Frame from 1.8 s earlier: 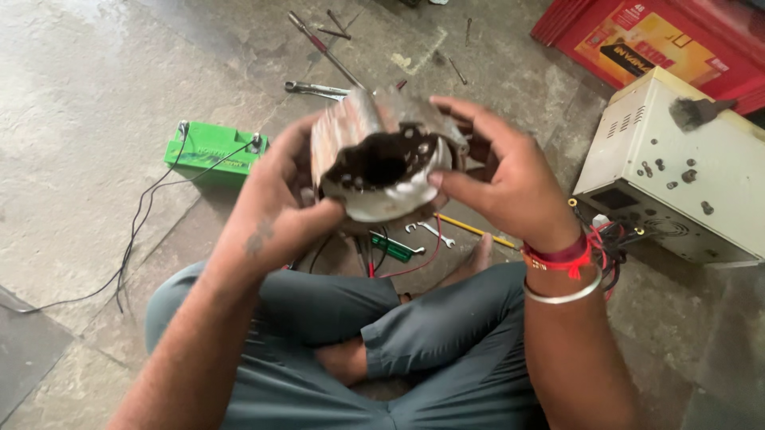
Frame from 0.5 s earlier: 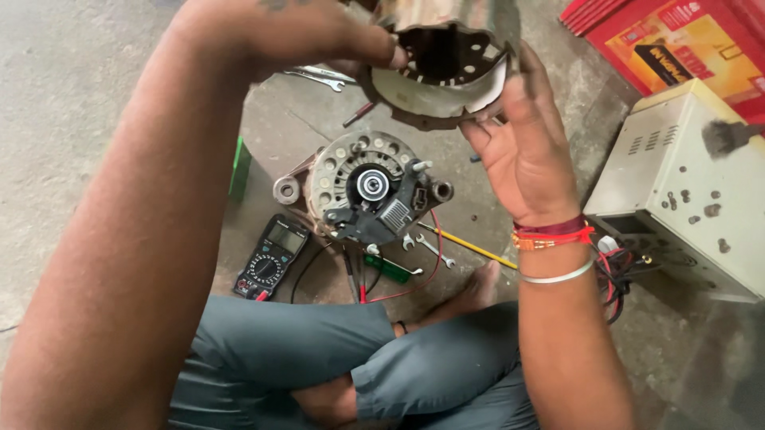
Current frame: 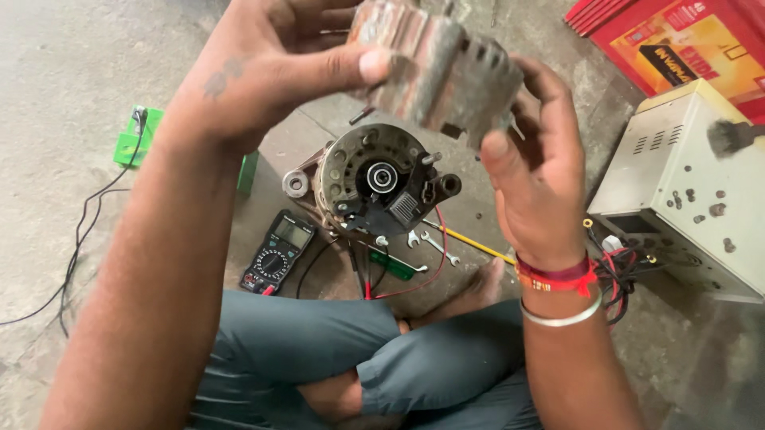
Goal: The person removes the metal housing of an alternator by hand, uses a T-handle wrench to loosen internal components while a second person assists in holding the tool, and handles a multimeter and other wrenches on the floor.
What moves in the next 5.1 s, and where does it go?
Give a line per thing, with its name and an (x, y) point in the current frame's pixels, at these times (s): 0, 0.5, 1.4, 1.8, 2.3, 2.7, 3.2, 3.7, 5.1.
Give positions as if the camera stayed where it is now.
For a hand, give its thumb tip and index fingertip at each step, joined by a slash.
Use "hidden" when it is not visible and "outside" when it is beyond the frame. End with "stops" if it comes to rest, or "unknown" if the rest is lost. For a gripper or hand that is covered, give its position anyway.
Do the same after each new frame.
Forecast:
vented metal alternator housing cover: (435, 74) (421, 106) (424, 137) (427, 105) (194, 108) (203, 118) (230, 110) (229, 110) (243, 123)
curved white and tan insulating paper strip: hidden hidden hidden hidden (377, 110) (381, 106) (405, 112) (404, 114) (398, 114)
left hand: (374, 76)/(388, 20) (348, 139)/outside (349, 198)/(386, 37) (412, 233)/outside (53, 162)/(174, 23) (66, 171)/(116, 72) (111, 147)/(202, 70) (109, 147)/(196, 70) (132, 160)/(221, 77)
right hand: (495, 143)/(516, 68) (453, 208)/(518, 110) (437, 230)/(521, 135) (452, 226)/(548, 112) (423, 139)/(412, 133) (430, 141)/(426, 131) (445, 139)/(440, 124) (449, 170)/(430, 130) (446, 186)/(423, 125)

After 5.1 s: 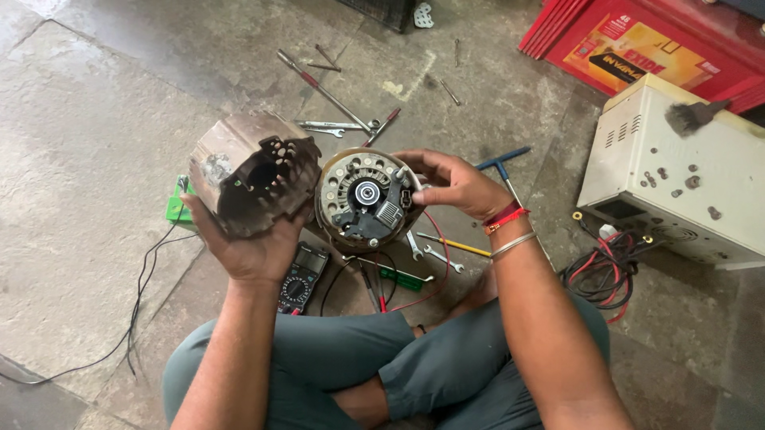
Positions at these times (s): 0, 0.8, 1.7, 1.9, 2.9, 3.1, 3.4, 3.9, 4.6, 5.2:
curved white and tan insulating paper strip: (371, 152) (369, 149) (477, 145) (419, 179) (321, 230) (317, 223) (317, 220) (317, 220) (327, 205) (325, 200)
left hand: (183, 204)/(238, 148) (169, 205)/(231, 149) (167, 204)/(230, 144) (168, 205)/(231, 146) (166, 206)/(233, 151) (164, 217)/(230, 155) (173, 214)/(239, 155) (177, 213)/(239, 153) (181, 211)/(237, 155) (184, 218)/(233, 161)
right hand: (418, 199)/(394, 157) (406, 158)/(395, 152) (482, 122)/(483, 107) (413, 148)/(414, 133) (313, 211)/(314, 204) (318, 188)/(315, 179) (353, 134)/(336, 126) (415, 223)/(409, 179) (420, 183)/(407, 163) (413, 172)/(399, 153)

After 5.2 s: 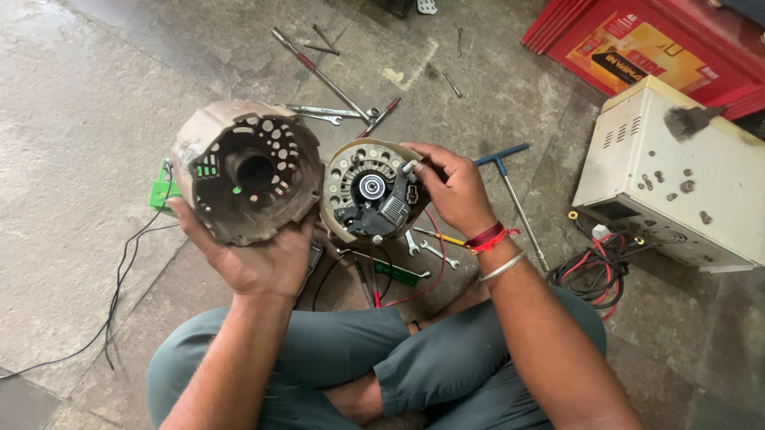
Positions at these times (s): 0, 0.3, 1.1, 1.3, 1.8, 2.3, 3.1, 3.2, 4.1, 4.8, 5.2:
vented metal alternator housing cover: (247, 172) (246, 172) (245, 171) (252, 171) (294, 165) (295, 160) (304, 149) (310, 149) (419, 129) (466, 132) (404, 174)
curved white and tan insulating paper strip: (326, 195) (324, 196) (326, 197) (326, 198) (331, 210) (333, 203) (331, 214) (331, 214) (331, 214) (334, 206) (335, 224)
left hand: (174, 212)/(228, 149) (172, 210)/(223, 151) (171, 211)/(218, 143) (182, 210)/(223, 143) (273, 223)/(250, 144) (252, 215)/(267, 160) (263, 206)/(282, 156) (270, 210)/(284, 150) (282, 189)/(300, 134) (321, 229)/(331, 147) (327, 234)/(327, 142)
right hand: (417, 168)/(404, 147) (416, 167)/(403, 147) (416, 162)/(402, 143) (416, 162)/(402, 146) (417, 165)/(403, 149) (418, 163)/(404, 147) (423, 172)/(411, 131) (422, 157)/(423, 110) (456, 162)/(443, 85) (487, 187)/(494, 132) (407, 245)/(449, 163)

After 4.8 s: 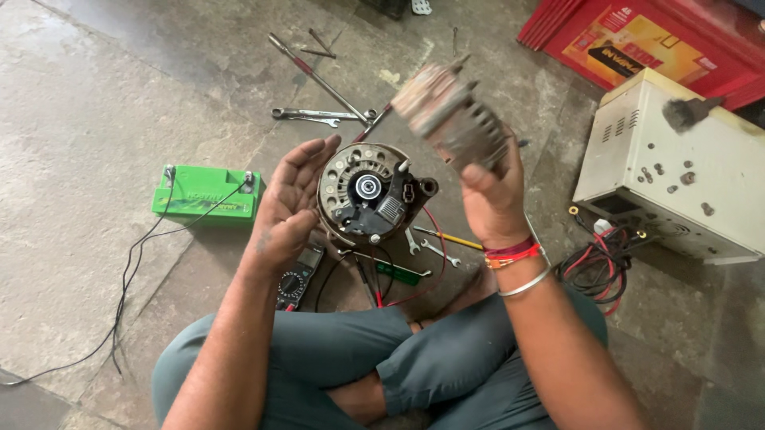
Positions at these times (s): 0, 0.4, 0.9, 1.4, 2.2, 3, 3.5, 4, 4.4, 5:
vented metal alternator housing cover: (452, 119) (390, 163) (378, 182) (374, 188) (390, 167) (488, 155) (431, 153) (389, 166) (363, 186) (359, 187)
curved white and tan insulating paper strip: (322, 197) (322, 214) (329, 246) (328, 251) (311, 200) (310, 208) (311, 212) (298, 215) (299, 207) hidden
left hand: (312, 222)/(319, 140) (317, 226)/(314, 135) (316, 228)/(316, 129) (311, 239)/(305, 128) (306, 236)/(300, 130) (302, 229)/(314, 142) (306, 233)/(319, 143) (317, 239)/(312, 137) (318, 237)/(313, 140) (316, 234)/(317, 143)
right hand: (474, 173)/(482, 119) (395, 233)/(435, 151) (379, 251)/(419, 163) (377, 254)/(413, 171) (401, 235)/(438, 147) (576, 176)/(497, 112) (444, 211)/(457, 112) (398, 240)/(398, 120) (379, 259)/(357, 143) (377, 264)/(353, 129)

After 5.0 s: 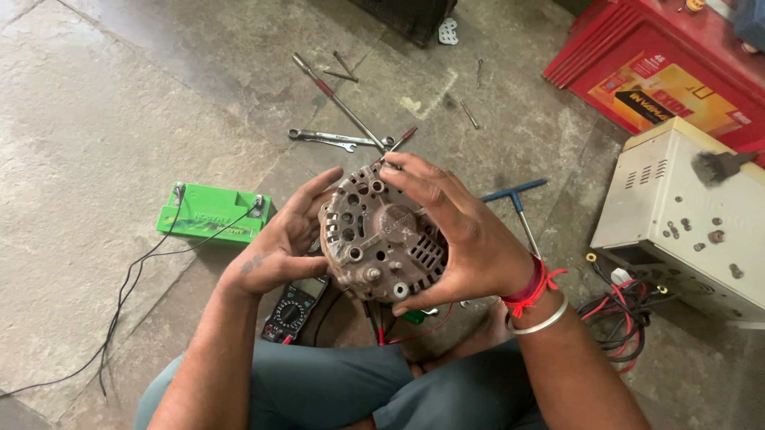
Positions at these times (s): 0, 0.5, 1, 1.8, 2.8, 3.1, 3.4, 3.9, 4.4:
vented metal alternator housing cover: (386, 232) (382, 229) (384, 234) (381, 236) (377, 234) (372, 235) (370, 237) (373, 237) (376, 234)
left hand: (333, 271)/(340, 172) (333, 276)/(340, 174) (339, 284)/(347, 183) (359, 287)/(345, 181) (365, 295)/(344, 182) (360, 293)/(350, 186) (359, 295)/(345, 183) (355, 284)/(346, 191) (355, 283)/(344, 192)
right hand: (396, 313)/(387, 173) (393, 315)/(392, 159) (399, 315)/(386, 169) (398, 317)/(390, 172) (397, 308)/(388, 164) (392, 309)/(379, 171) (390, 311)/(371, 180) (394, 310)/(371, 181) (394, 306)/(375, 172)

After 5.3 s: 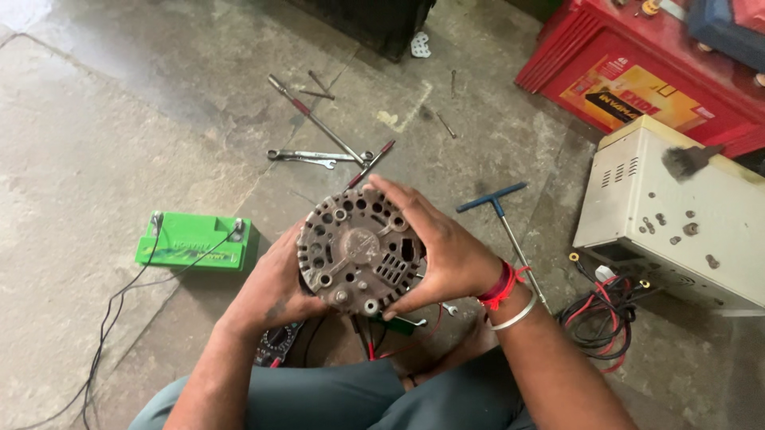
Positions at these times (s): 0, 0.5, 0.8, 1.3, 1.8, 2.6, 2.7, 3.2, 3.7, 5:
vented metal alternator housing cover: (361, 251) (361, 254) (358, 251) (352, 248) (360, 255) (357, 260) (359, 260) (366, 256) (368, 253) (377, 245)
right hand: (386, 318)/(374, 182) (400, 323)/(392, 174) (404, 221)/(385, 189) (404, 211)/(390, 206) (409, 219)/(398, 207) (397, 221)/(385, 206) (397, 219)/(383, 205) (403, 222)/(391, 206) (405, 221)/(394, 195) (418, 213)/(403, 191)

